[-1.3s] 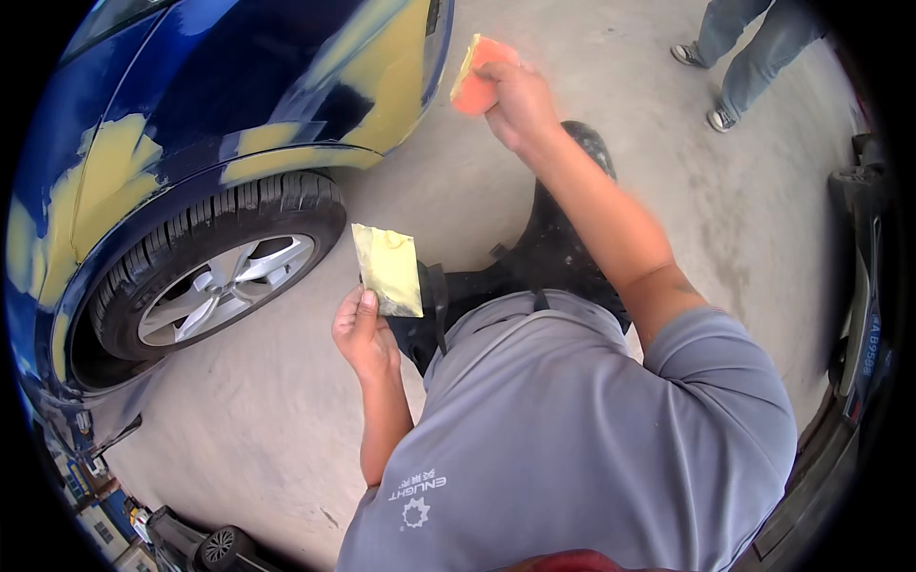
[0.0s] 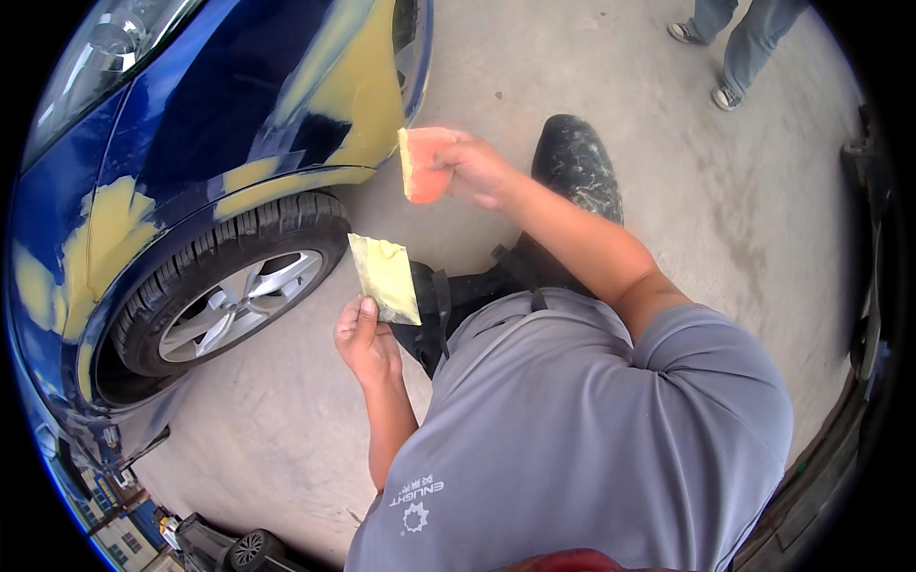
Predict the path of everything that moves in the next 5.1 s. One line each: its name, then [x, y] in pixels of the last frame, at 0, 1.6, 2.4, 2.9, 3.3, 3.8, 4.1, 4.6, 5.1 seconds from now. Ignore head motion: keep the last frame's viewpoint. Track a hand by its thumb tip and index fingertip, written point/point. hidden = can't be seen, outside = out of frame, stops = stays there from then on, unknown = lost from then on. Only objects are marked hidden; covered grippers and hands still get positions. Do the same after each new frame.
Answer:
orange plastic spreader: [425, 163] [400, 190] [395, 120] [408, 216] [362, 128] [395, 106] [417, 156] [437, 119] [411, 156]
left hand: [367, 299]/[371, 287] [359, 316]/[362, 301] [369, 327]/[372, 316] [377, 306]/[379, 295] [371, 315]/[374, 304] [376, 318]/[380, 307] [380, 298]/[385, 285] [364, 305]/[367, 293] [376, 317]/[379, 306]
right hand: [429, 162]/[405, 144] [411, 221]/[388, 209] [402, 136]/[388, 137] [408, 231]/[386, 226] [374, 149]/[361, 142] [397, 131]/[394, 128] [425, 166]/[413, 157] [432, 114]/[429, 106] [414, 148]/[408, 141]

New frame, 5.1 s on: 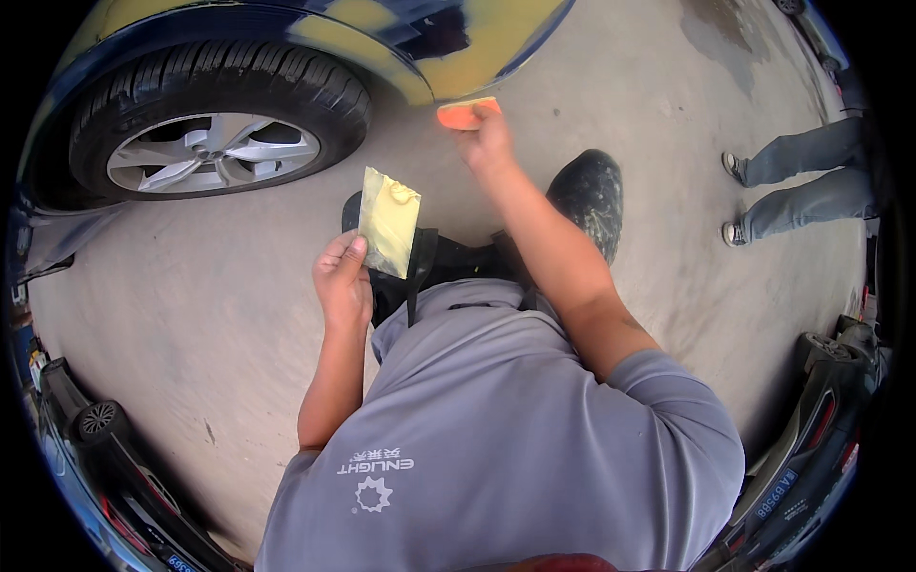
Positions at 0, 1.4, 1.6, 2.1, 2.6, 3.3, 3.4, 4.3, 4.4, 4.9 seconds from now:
orange plastic spreader: [467, 113] [472, 144] [476, 169] [569, 210] [472, 198] [290, 194] [238, 208] hidden hidden hidden
metal putty knives with yellow filler: [388, 222] [391, 205] [420, 212] [390, 180] [348, 217] [137, 278] [110, 290] hidden hidden hidden
left hand: [358, 240]/[365, 230] [356, 225]/[363, 213] [377, 221]/[387, 211] [363, 210]/[377, 199] [330, 256]/[334, 243] [146, 326]/[150, 317] [121, 342]/[126, 333] unknown
right hand: [476, 107]/[471, 99] [488, 124]/[470, 110] [475, 178]/[458, 152] [578, 201]/[554, 188] [584, 184]/[588, 188] [281, 189]/[279, 194] [227, 201]/[232, 203] unknown

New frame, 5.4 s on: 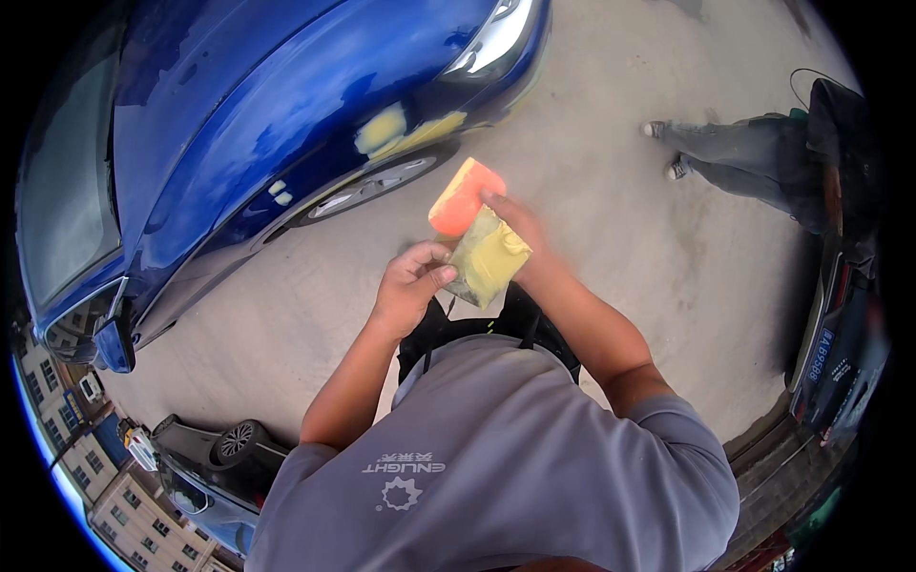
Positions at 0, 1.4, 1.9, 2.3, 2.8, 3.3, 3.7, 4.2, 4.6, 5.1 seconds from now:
orange plastic spreader: [464, 197] [466, 265] [467, 189] [445, 136] [410, 145] [421, 136] [458, 119] [410, 161] [406, 157] [404, 153]
metal putty knives with yellow filler: [485, 257] [419, 215] [361, 35] outside [425, 2] stops
left hand: [449, 267]/[451, 258] [394, 253]/[398, 245] [342, 68]/[337, 57] outside [404, 4]/outside [406, 4]/outside [401, 1]/outside outside unknown
right hand: [489, 189]/[469, 191] [477, 258]/[463, 241] [463, 192]/[458, 181] [445, 145]/[443, 134] [419, 154]/[417, 136] [426, 149]/[421, 130] [454, 127]/[451, 119] [405, 165]/[407, 153] [406, 154]/[403, 150] [395, 157]/[386, 161]

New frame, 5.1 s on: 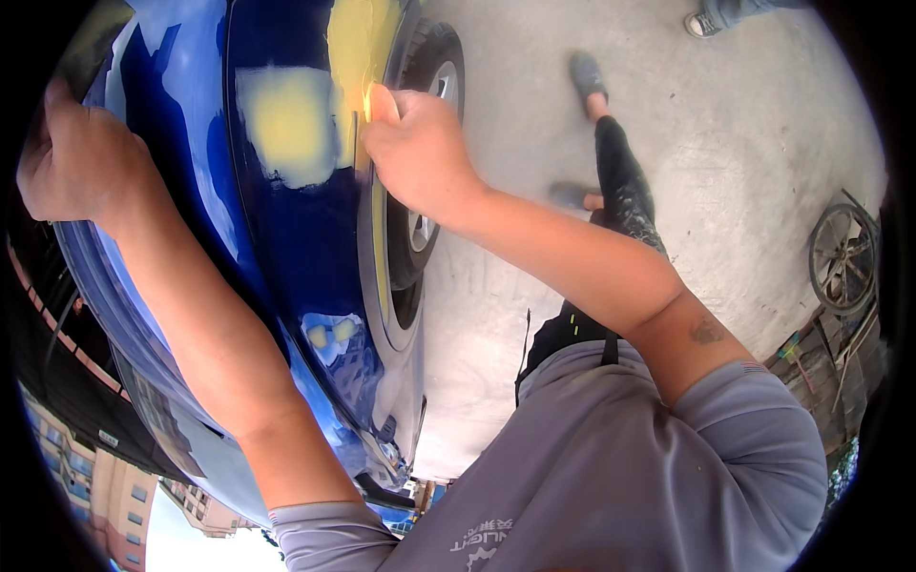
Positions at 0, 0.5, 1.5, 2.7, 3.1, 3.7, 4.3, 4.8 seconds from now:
orange plastic spreader: [379, 106] [374, 178] [475, 172] [403, 131] [389, 130] [323, 106] [318, 192] outside
right hand: [377, 126]/[377, 145] [380, 192]/[380, 192] [470, 172]/[461, 171] [397, 119]/[384, 112] [379, 134]/[361, 130] [335, 123]/[307, 110] [329, 181]/[295, 168] outside

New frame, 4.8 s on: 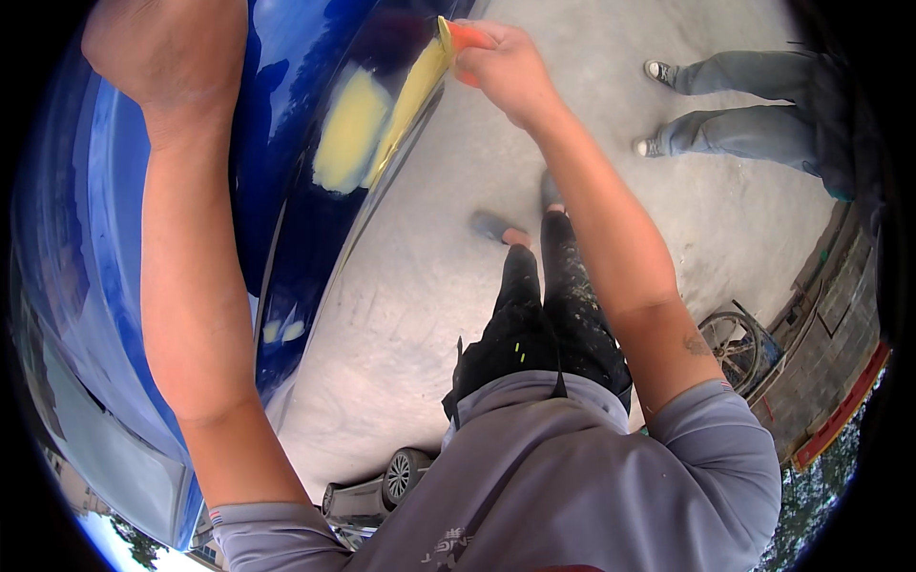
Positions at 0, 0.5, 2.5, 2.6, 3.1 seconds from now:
orange plastic spreader: [464, 47] [366, 214] [446, 52] [411, 111] [418, 105]
right hand: [463, 53]/[443, 32] [377, 224]/[355, 207] [439, 84]/[417, 62] [423, 125]/[393, 101] [415, 124]/[397, 97]

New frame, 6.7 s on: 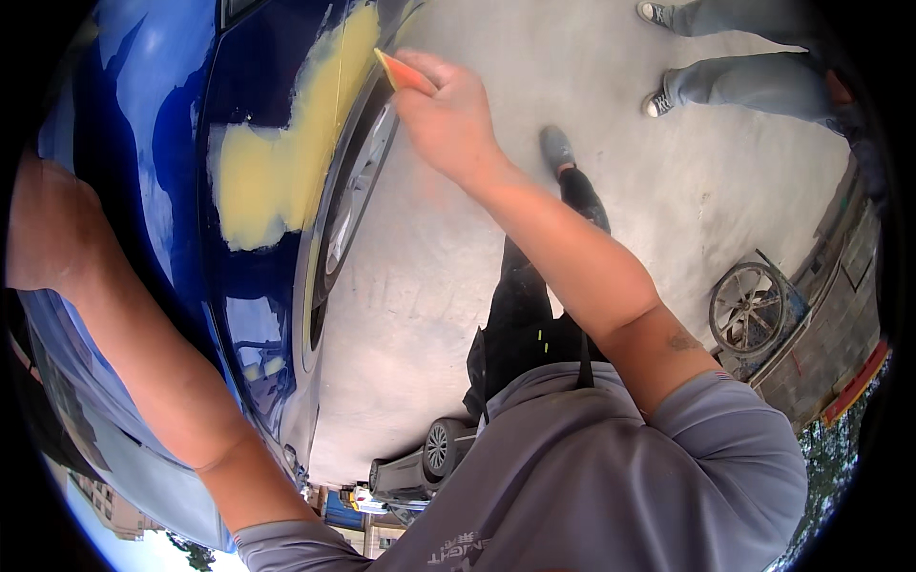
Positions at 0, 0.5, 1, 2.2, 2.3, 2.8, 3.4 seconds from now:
orange plastic spreader: [404, 74] [364, 242] [471, 100] [529, 153] [551, 165] [533, 92] [533, 125]
metal putty knives with yellow filler: hidden hidden [354, 466] [529, 163] [513, 165] [492, 160] [475, 168]
right hand: [401, 93]/[389, 62] [367, 242]/[332, 232] [471, 111]/[439, 92] [547, 161]/[489, 140] [562, 163]/[513, 151] [547, 99]/[510, 74] [538, 120]/[523, 115]

